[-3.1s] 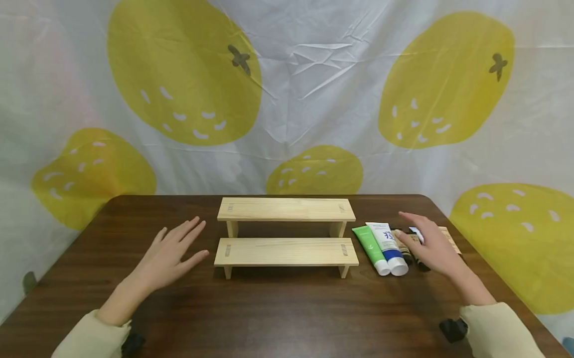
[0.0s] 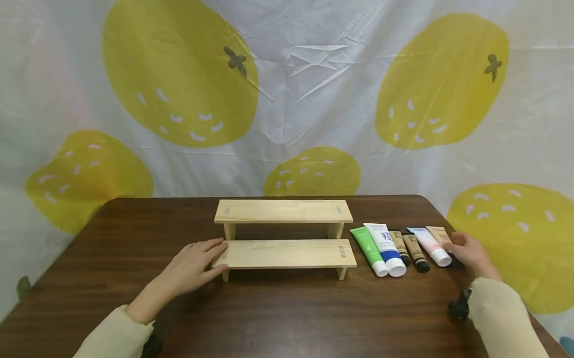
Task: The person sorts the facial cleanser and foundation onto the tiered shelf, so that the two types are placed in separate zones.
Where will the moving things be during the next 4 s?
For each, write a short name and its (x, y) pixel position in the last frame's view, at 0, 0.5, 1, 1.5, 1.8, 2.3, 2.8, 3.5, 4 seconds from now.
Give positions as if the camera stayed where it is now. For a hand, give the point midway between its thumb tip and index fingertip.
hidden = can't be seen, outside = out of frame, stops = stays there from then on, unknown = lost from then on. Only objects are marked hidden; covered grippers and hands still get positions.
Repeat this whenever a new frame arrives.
beige BB cream tube with black cap: (444, 243) (448, 246) (455, 241) (462, 237) (463, 232) (447, 227) (427, 224) (409, 228) hidden

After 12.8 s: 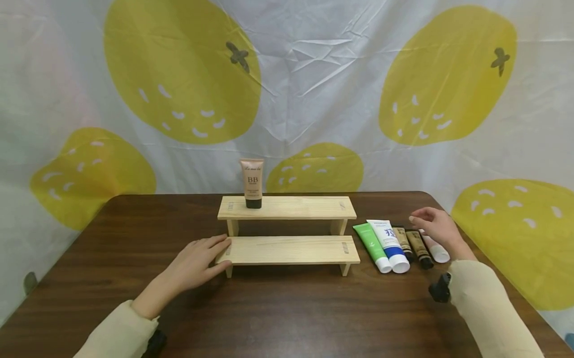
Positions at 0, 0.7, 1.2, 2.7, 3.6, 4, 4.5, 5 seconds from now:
right hand: (407, 214) (412, 220) stops

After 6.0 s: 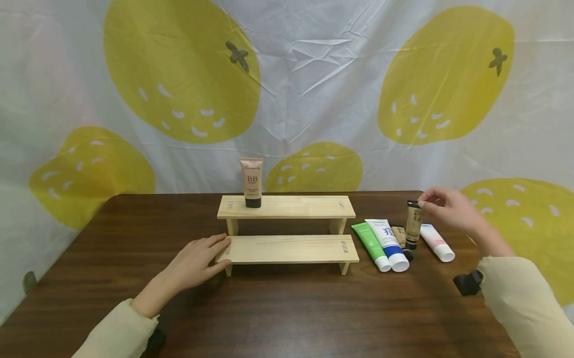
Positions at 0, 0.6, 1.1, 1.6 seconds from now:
slim tan foundation tube with black cap: (413, 225) (398, 209) (385, 199) (367, 188)
right hand: (415, 202) (401, 189) (388, 177) (371, 168)

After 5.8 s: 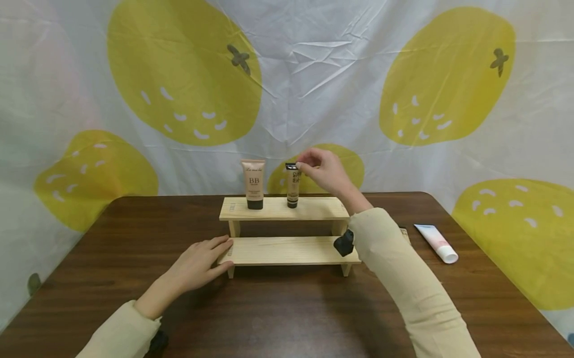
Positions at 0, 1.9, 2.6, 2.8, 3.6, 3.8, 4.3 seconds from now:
right hand: (299, 165) (362, 190) (386, 207) (391, 211) (399, 218) (400, 219) (402, 223)

